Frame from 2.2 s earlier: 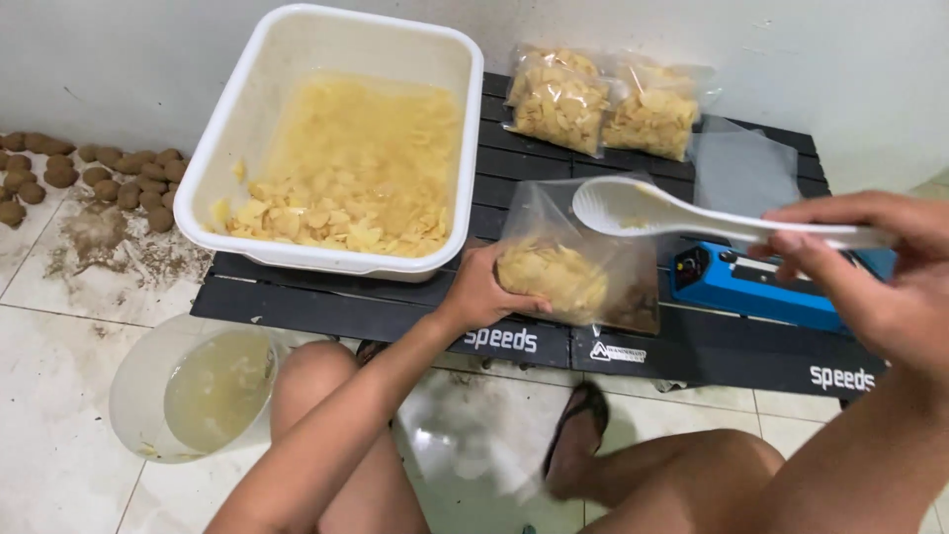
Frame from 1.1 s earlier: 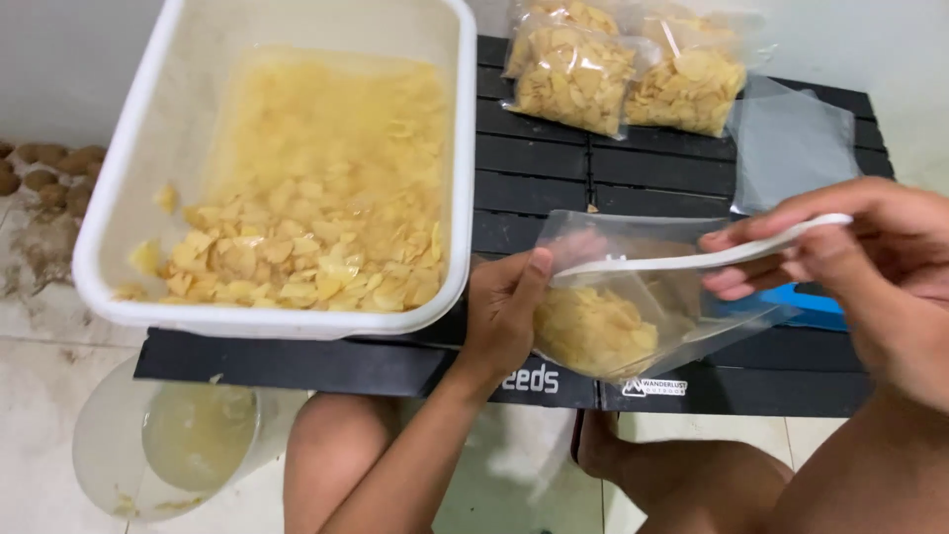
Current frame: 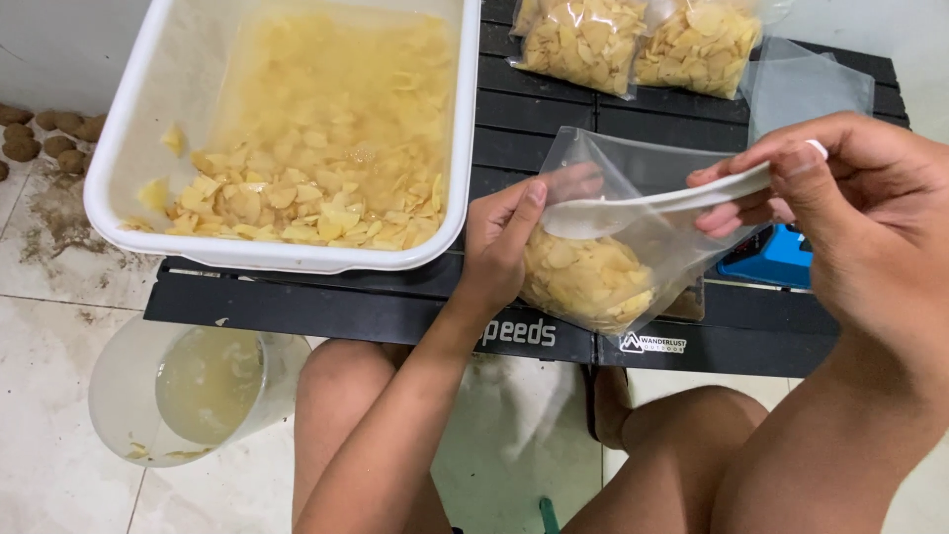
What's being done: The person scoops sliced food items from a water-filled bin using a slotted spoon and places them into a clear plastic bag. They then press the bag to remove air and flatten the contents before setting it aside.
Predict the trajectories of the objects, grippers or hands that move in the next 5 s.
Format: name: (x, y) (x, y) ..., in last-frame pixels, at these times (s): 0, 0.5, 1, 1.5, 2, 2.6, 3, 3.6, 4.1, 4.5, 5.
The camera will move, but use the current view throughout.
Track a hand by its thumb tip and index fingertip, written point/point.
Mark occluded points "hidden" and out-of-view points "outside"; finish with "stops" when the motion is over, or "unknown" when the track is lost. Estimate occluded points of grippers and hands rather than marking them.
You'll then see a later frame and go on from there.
white plastic spoon: (667, 203) (680, 204) (631, 213) (690, 207) (730, 202) (728, 216) (709, 217) (709, 206) (692, 194) (713, 180) (701, 208)
open clear plastic bag of slices: (615, 240) (622, 238) (612, 241) (618, 237) (635, 237) (633, 221) (618, 219) (610, 219) (619, 203) stops
left hand: (545, 182)/(590, 172) (537, 184)/(584, 180) (543, 192)/(579, 188) (561, 216)/(590, 181) (566, 198)/(604, 196) (556, 197)/(589, 186) (539, 205)/(544, 238) (524, 204)/(513, 263) (590, 251)/(590, 181) (600, 291)/(595, 181) (599, 293)/(596, 212)
right hand: (776, 143)/(736, 162) (864, 134)/(794, 137) (739, 131)/(706, 128) (828, 118)/(791, 106) (910, 116)/(860, 99) (816, 158)/(810, 167) (785, 143)/(778, 143) (828, 167)/(808, 153) (775, 130)/(762, 140) (784, 126)/(791, 129) (742, 133)/(742, 149)

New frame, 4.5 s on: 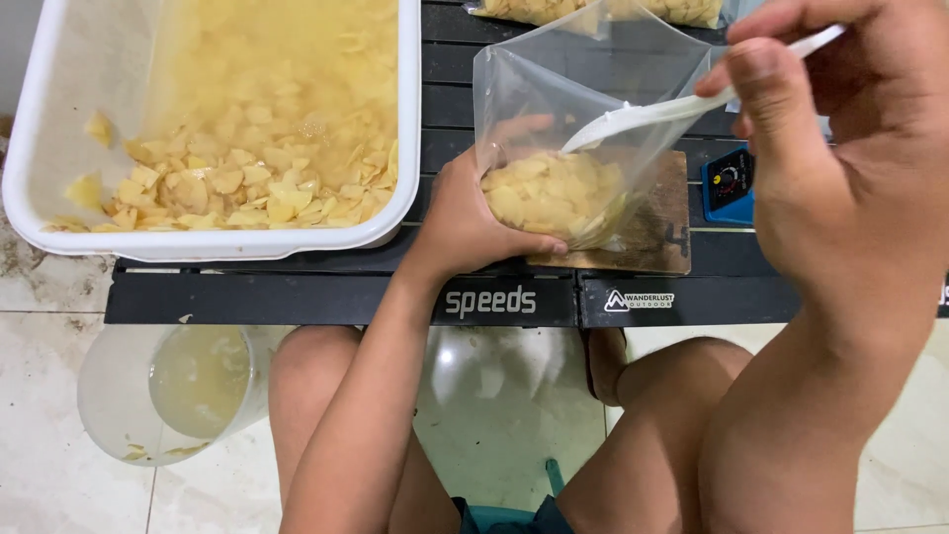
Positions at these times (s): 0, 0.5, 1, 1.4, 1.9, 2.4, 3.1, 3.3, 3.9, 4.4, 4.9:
white plastic spoon: (675, 110) (662, 145) (691, 144) (690, 130) (674, 149) (644, 142) (861, 29) (850, 42) (740, 60) (711, 120) (721, 117)
open clear plastic bag of slices: (578, 141) (576, 149) (584, 145) (587, 142) (585, 143) (579, 146) (589, 150) (587, 148) (593, 174) (613, 169) (613, 169)
left hand: (569, 250)/(553, 128) (569, 253)/(559, 164) (573, 250)/(563, 164) (571, 249)/(566, 165) (574, 250)/(567, 163) (575, 251)/(567, 161) (582, 240)/(571, 147) (585, 243)/(569, 142) (598, 211)/(486, 50) (675, 239)/(659, 97) (669, 247)/(657, 104)
right hand: (750, 33)/(760, 37) (702, 47)/(705, 68) (804, 36)/(756, 50) (876, 34)/(778, 73) (785, 33)/(737, 48) (746, 10)/(716, 56) outside outside (853, 96)/(918, 48) (824, 64)/(901, 32) (841, 55)/(920, 22)

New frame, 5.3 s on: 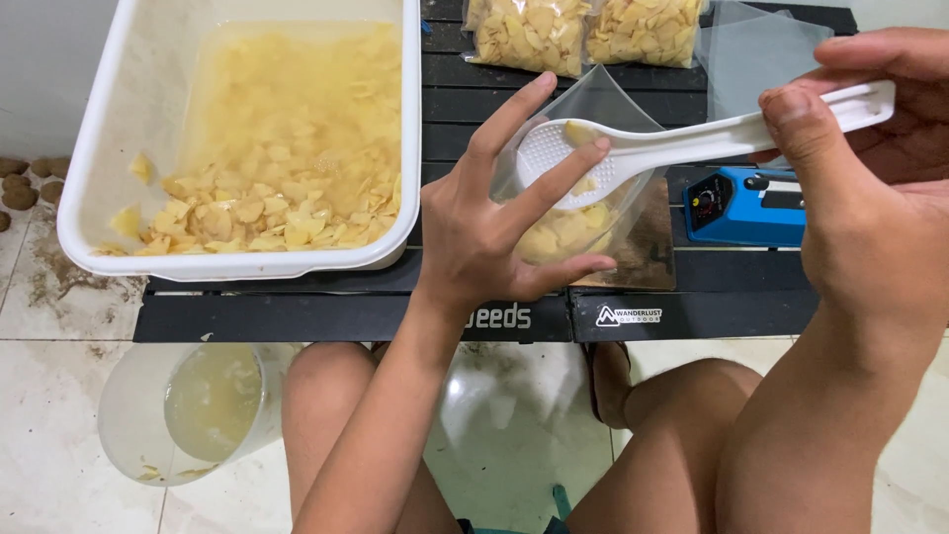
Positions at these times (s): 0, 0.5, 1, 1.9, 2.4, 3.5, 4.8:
white plastic spoon: (675, 147) (690, 150) (708, 135) (708, 123) (703, 121) hidden hidden
left hand: (622, 263)/(607, 145) (617, 261)/(577, 176) (608, 246)/(578, 160) (619, 251)/(596, 155) (617, 254)/(603, 164) (571, 274)/(461, 94) (469, 183)/(511, 177)
right hand: (781, 85)/(831, 46) (802, 82)/(840, 48) (841, 75)/(864, 46) (853, 67)/(866, 48) (837, 62)/(853, 50) unknown

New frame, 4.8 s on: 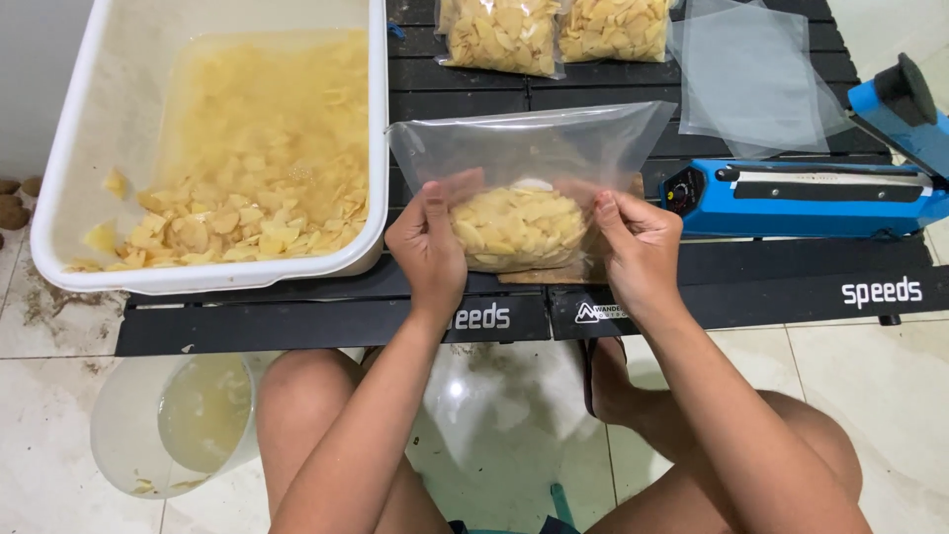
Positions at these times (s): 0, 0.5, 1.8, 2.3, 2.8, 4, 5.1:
white plastic spoon: hidden hidden hidden hidden (511, 65) (284, 194) (242, 210)
open clear plastic bag of slices: (528, 190) (533, 183) (536, 182) (546, 181) (513, 182) (554, 164) (561, 157)
left hand: (428, 182)/(472, 175) (441, 176)/(476, 172) (487, 223)/(504, 175) (445, 211)/(489, 180) (425, 206)/(484, 183) (489, 204)/(495, 206) (492, 198)/(509, 212)
right hand: (610, 197)/(595, 194) (610, 185)/(596, 183) (599, 237)/(604, 216) (610, 210)/(611, 197) (577, 71)/(577, 43) (303, 170)/(300, 170) (269, 187)/(270, 196)

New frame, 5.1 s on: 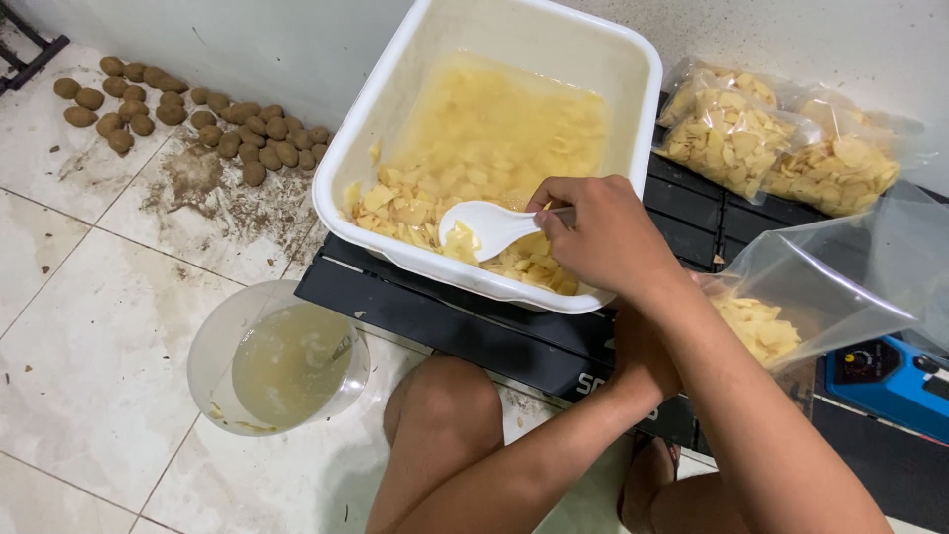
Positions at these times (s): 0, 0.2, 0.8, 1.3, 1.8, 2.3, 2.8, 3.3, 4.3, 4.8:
white plastic spoon: (507, 227) (531, 205) (941, 184) outside outside outside (856, 333) (871, 349) (850, 343) (946, 305)
open clear plastic bag of slices: (801, 294) (805, 293) (790, 311) (792, 310) (807, 313) (831, 323) (841, 346) (827, 339) (820, 338) (808, 321)
spoonful of potato slices: (461, 242) (483, 216) (828, 183) (881, 248) (847, 344) hidden hidden hidden hidden hidden
left hand: (706, 299)/(707, 316) (696, 296)/(700, 315) (731, 301)/(728, 292) (703, 290)/(733, 285) (701, 289)/(721, 289) (731, 292)/(747, 279) (754, 297)/(776, 295) (738, 291)/(760, 292) (733, 292)/(753, 293) (712, 273)/(751, 293)
right hand: (546, 218)/(534, 224) (571, 203)/(559, 202) outside outside outside outside (931, 318)/(913, 317) (936, 340)/(946, 346) (932, 324)/(917, 328) outside

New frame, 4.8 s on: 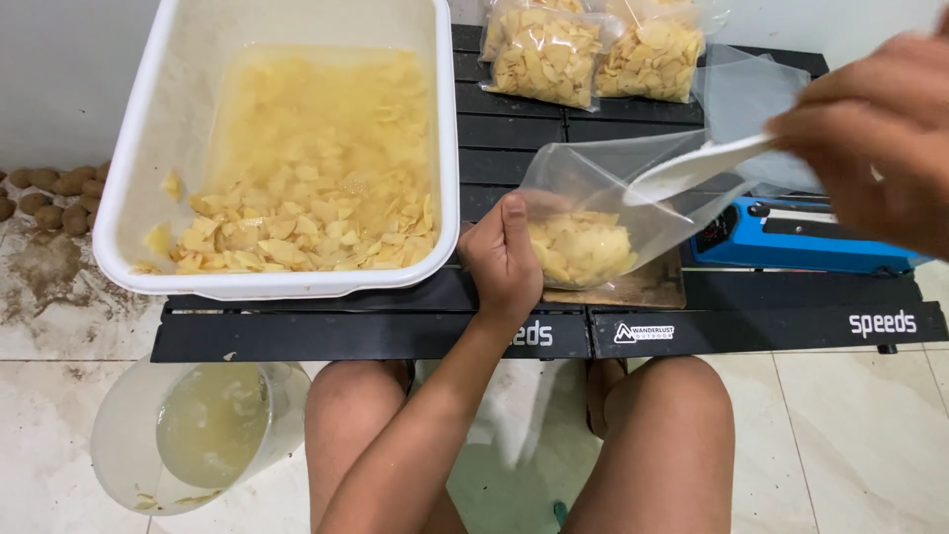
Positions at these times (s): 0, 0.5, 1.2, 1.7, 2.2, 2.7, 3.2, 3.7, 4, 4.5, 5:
white plastic spoon: (727, 156) (720, 114) (302, 167) (300, 196) (299, 208) (304, 196) (574, 61) (715, 170) (710, 195) (875, 83) (767, 192)
open clear plastic bag of slices: (608, 215) (607, 220) (638, 199) (632, 204) (632, 198) (624, 190) (603, 210) (615, 220) (621, 217) (606, 201) (600, 203)
spoonful of potato slices: hidden hidden hidden hidden (254, 240) (260, 222) (492, 74) (627, 194) hidden hidden hidden
left hand: (510, 201)/(563, 205) (516, 200)/(561, 197) (534, 221)/(546, 248) (533, 226)/(544, 247) (538, 230)/(549, 244) (551, 223)/(561, 234) (518, 202)/(556, 192) (527, 209)/(565, 191) (528, 209)/(570, 213) (519, 192)/(564, 194) (612, 263)/(571, 196)
right hand: (768, 142)/(774, 126) (773, 109)/(769, 91) (330, 148)/(342, 154) (326, 182)/(332, 184) (321, 194)/(330, 199) (329, 179)/(336, 184) (595, 55)/(614, 58) (733, 162)/(745, 151) (732, 177)/(746, 174) (870, 126)/(859, 149) (646, 231)/(710, 237)

